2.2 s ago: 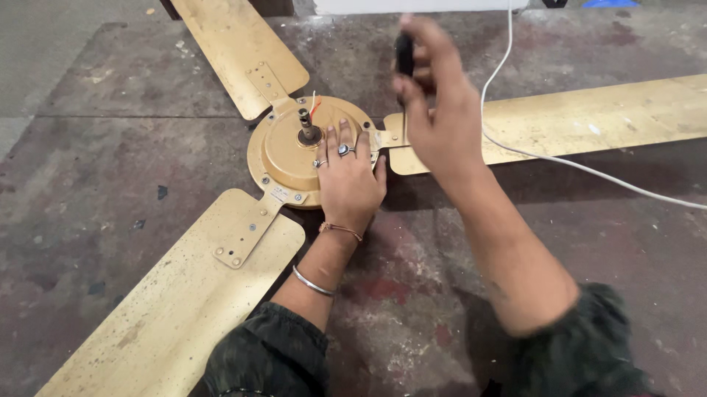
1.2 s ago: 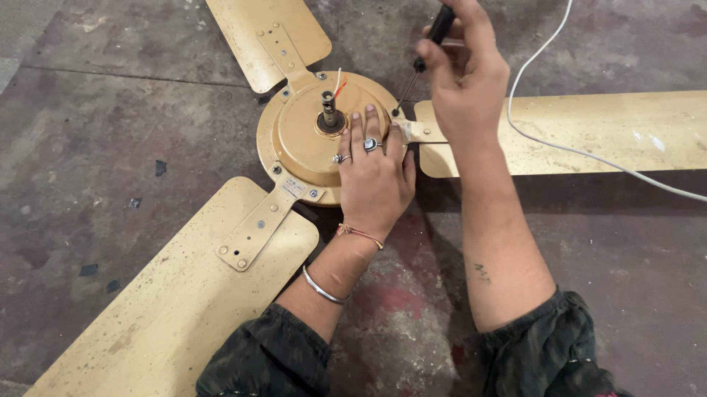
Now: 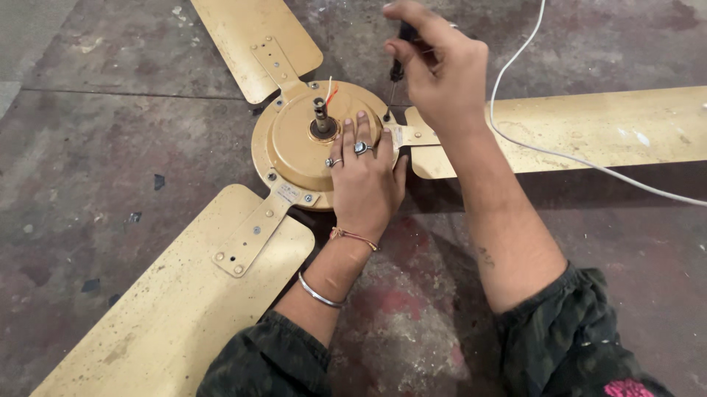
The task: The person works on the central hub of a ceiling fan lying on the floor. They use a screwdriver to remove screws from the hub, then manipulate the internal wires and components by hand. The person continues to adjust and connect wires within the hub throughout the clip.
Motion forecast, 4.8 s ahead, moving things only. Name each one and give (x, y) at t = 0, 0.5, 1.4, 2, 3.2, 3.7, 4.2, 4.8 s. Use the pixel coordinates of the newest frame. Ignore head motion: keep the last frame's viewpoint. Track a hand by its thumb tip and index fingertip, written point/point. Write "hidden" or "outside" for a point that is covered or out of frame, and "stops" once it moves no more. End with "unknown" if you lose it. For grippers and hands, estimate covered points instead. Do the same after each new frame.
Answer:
black-handled screwdriver: (397, 69) (389, 70) (407, 71) (396, 66) (374, 71) (376, 67) (378, 67) (382, 64)
cream three-blade ceiling fan: (324, 143) (324, 143) (324, 143) (324, 143) (305, 144) stops
left hand: (402, 159)/(383, 130) (404, 161)/(386, 134) (399, 82)/(395, 16) (391, 83)/(384, 37) (384, 77)/(356, 84) (379, 83)/(385, 46) (382, 75)/(372, 69) (386, 81)/(375, 41)
right hand: (393, 43)/(393, 8) (381, 48)/(368, 25) (410, 60)/(424, 33) (400, 56)/(414, 36) (372, 63)/(374, 37) (373, 45)/(373, 21) (387, 45)/(370, 36) (373, 46)/(373, 18)

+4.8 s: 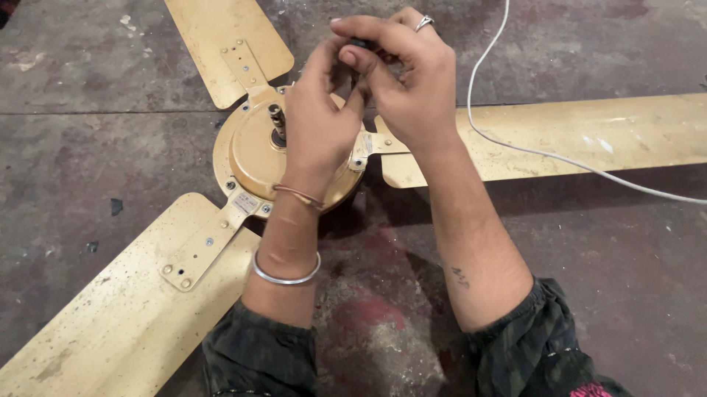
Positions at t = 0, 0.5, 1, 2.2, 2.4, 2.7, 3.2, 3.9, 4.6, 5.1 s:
black-handled screwdriver: (358, 68) (361, 69) (351, 75) (357, 71) (354, 63) (350, 65) (356, 72) (358, 79) (348, 83) (361, 75)
left hand: (363, 85)/(349, 45) (359, 78)/(360, 50) (357, 79)/(335, 63) (360, 86)/(357, 47) (350, 87)/(354, 69) (356, 78)/(342, 74) (362, 92)/(333, 79) (362, 94)/(354, 88) (366, 88)/(332, 89) (361, 89)/(356, 68)
right hand: (348, 50)/(346, 21) (363, 44)/(354, 22) (356, 46)/(333, 30) (358, 37)/(357, 13) (337, 41)/(351, 8) (342, 47)/(338, 24) (335, 60)/(338, 39) (364, 49)/(345, 31) (354, 56)/(333, 33) (352, 35)/(356, 13)

